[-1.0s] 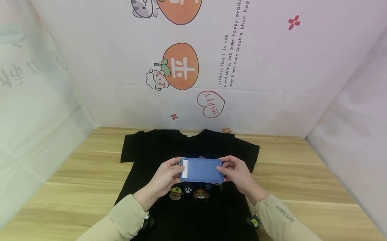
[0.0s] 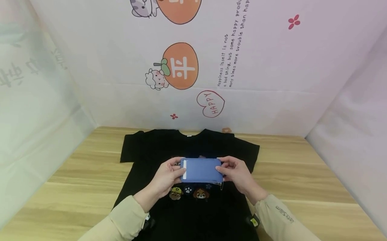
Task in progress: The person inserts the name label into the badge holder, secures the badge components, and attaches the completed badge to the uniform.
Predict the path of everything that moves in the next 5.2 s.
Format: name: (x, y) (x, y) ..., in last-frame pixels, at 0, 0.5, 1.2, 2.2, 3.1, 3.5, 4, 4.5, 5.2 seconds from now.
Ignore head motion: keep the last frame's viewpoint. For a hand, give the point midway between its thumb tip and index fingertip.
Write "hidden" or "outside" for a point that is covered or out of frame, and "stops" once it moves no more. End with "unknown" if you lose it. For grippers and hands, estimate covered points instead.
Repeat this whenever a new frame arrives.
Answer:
blue badge holder: (201, 170) (201, 170) (203, 170) (189, 165) (182, 166) (182, 166) (183, 166) (185, 166) (189, 167)
metal badge clip with safety pin and clear strap: (218, 184) (218, 184) (218, 184) (218, 184) (214, 183) (214, 182) (213, 183) (214, 174) (215, 168)
left hand: (191, 164) (192, 165) (193, 164) (179, 159) (172, 161) (172, 162) (173, 162) (175, 162) (179, 161)
right hand: (221, 164) (220, 164) (222, 163) (224, 165) (221, 178) (219, 181) (221, 182) (220, 175) (221, 169)

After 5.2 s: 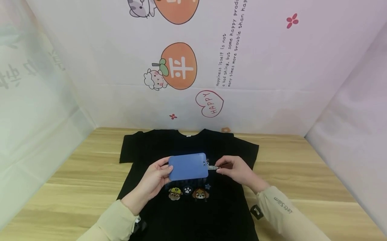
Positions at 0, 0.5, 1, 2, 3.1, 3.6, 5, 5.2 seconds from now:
blue badge holder: (188, 167) (187, 167) (189, 169) (190, 174) (193, 176) (193, 181) (194, 188) (191, 187)
metal badge clip with safety pin and clear strap: (214, 168) (214, 166) (213, 167) (206, 167) stops
left hand: (178, 162) (178, 162) (179, 163) (190, 171) (196, 162) (201, 166) (206, 176) (204, 175)
right hand: (220, 169) (220, 168) (218, 168) (212, 170) (210, 169) (208, 170) (208, 166) (210, 161)

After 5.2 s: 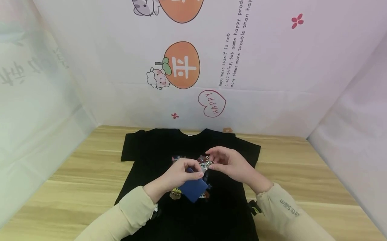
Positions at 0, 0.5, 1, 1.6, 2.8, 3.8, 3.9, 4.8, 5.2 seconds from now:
blue badge holder: (193, 187) (193, 190) (192, 195) (198, 191) (201, 191) (211, 196) (212, 196) (202, 196) (204, 197)
metal badge clip with safety pin and clear strap: (206, 166) (206, 168) (207, 170) (209, 166) (210, 173) (213, 169) (213, 169) (208, 167) (209, 169)
left hand: (206, 175) (207, 178) (207, 181) (210, 175) (214, 177) (212, 161) stops
right hand: (212, 161) (213, 164) (212, 166) (217, 164) (216, 166) (221, 164) stops

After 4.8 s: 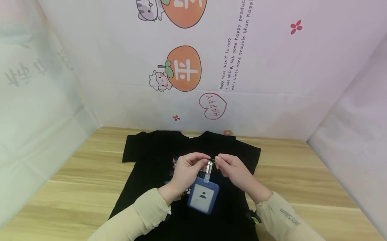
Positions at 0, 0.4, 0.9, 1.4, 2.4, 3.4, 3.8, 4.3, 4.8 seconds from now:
blue badge holder: (203, 196) (205, 198) (204, 199) (204, 201) (212, 193) (213, 194) (212, 194) stops
metal badge clip with safety pin and clear strap: (209, 168) (210, 169) (209, 171) (209, 172) (214, 164) (220, 166) (218, 167) stops
left hand: (213, 159) (213, 161) (212, 162) (212, 164) (215, 156) (223, 159) (222, 161) (220, 164) (223, 165)
right hand: (220, 164) (221, 167) (219, 167) (218, 169) (226, 160) (234, 156) (231, 159) (230, 164) (231, 163)

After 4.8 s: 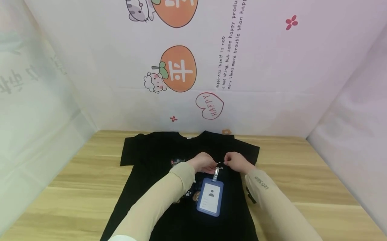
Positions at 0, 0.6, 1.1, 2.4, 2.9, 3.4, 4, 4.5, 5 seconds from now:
blue badge holder: (210, 197) (211, 197) (211, 196) (211, 193) (211, 194) (212, 194) (213, 193) (217, 192) (227, 191)
metal badge clip with safety pin and clear strap: (217, 171) (218, 171) (218, 170) (218, 167) (219, 168) (218, 168) (219, 167) (219, 165) (221, 164)
left hand: (221, 166) (222, 166) (222, 164) (222, 161) (221, 162) (217, 158) (221, 159) stops

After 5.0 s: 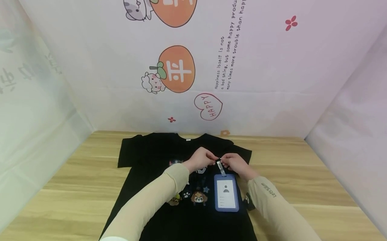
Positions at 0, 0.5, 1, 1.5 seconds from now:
left hand: (220, 161) (219, 162) (219, 162) (203, 153)

